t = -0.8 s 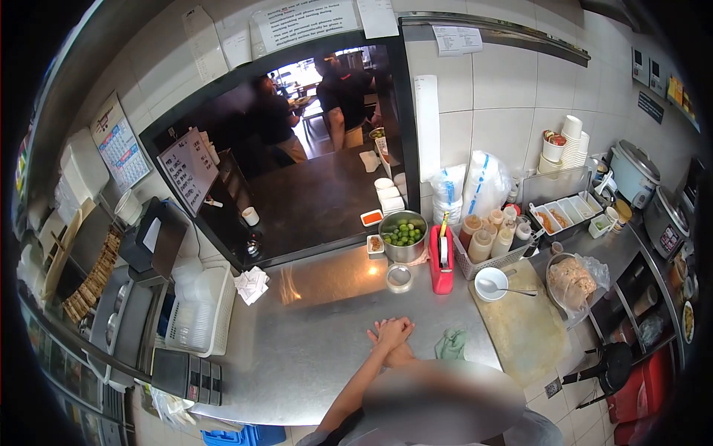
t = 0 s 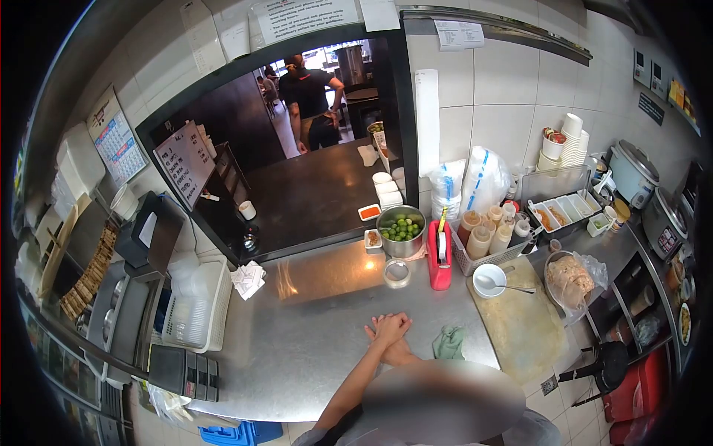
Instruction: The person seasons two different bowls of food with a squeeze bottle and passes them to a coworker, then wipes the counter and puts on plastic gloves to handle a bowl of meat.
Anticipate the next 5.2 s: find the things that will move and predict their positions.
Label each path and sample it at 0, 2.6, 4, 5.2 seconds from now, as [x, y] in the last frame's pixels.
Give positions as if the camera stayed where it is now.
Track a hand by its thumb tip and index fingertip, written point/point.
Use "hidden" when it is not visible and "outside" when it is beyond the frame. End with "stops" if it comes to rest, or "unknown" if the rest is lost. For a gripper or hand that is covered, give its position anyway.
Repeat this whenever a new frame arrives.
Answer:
clear plastic glove: [566, 290] [566, 290] [565, 282] [584, 314]
left hand: [409, 322]/[402, 323] [550, 416]/[571, 399] [574, 258]/[580, 265] [602, 283]/[602, 263]
right hand: [373, 347]/[370, 327] outside [583, 294]/[583, 295] [612, 279]/[609, 274]

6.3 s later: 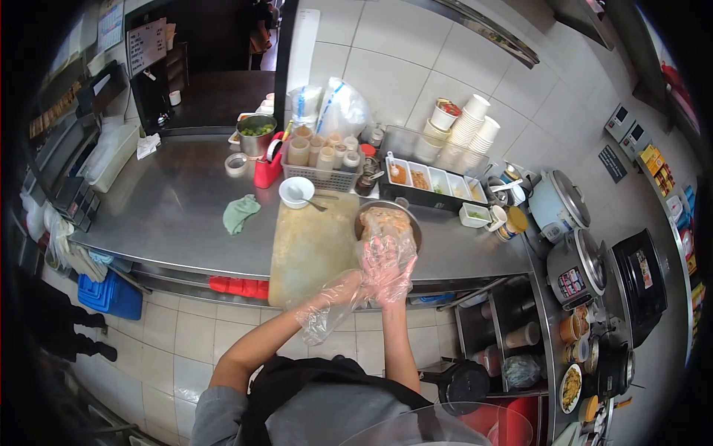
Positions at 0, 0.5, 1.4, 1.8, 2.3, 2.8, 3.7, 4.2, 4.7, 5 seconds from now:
clear plastic glove: [331, 303] [264, 302] [371, 224] [367, 226] [367, 233] [365, 235] [368, 234] hidden hidden hidden
clear plastic glove: [387, 265] [357, 267] [417, 241] [420, 242] [418, 237] [418, 239] [411, 247] hidden hidden hidden
left hand: [376, 291]/[369, 290] [330, 309]/[328, 307] [383, 202]/[383, 217] [383, 206]/[382, 210] [377, 209]/[380, 212] [378, 211]/[373, 209] [300, 285]/[306, 272] [163, 370]/[147, 353] [170, 389]/[157, 378] [166, 381]/[153, 370]
right hand: [417, 256]/[390, 237] [390, 249]/[375, 224] [402, 213]/[392, 226] [407, 225]/[402, 226] [413, 238]/[409, 230] [407, 226]/[398, 223] [408, 235]/[411, 230] [164, 310]/[157, 289] unknown

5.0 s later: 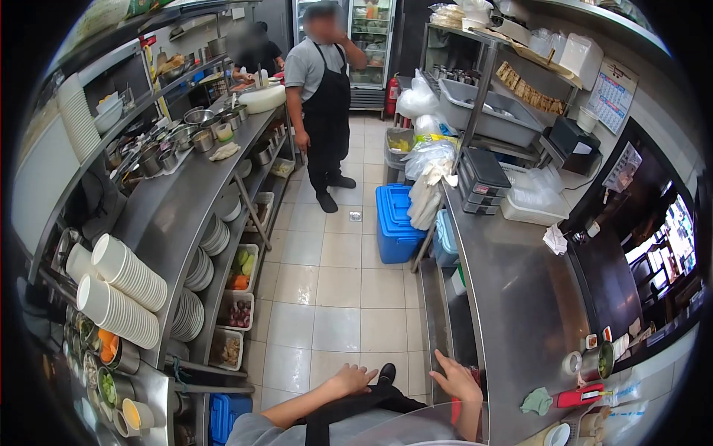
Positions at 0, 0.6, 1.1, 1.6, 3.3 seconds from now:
left hand: [370, 392]/[376, 370] [377, 391]/[382, 370] [409, 360]/[414, 341] [349, 203]/[378, 232] [529, 159]/[525, 167]
right hand: [433, 374]/[441, 352] [441, 373]/[450, 352] [532, 373]/[539, 374] [535, 366]/[544, 365] [476, 342]/[491, 354]

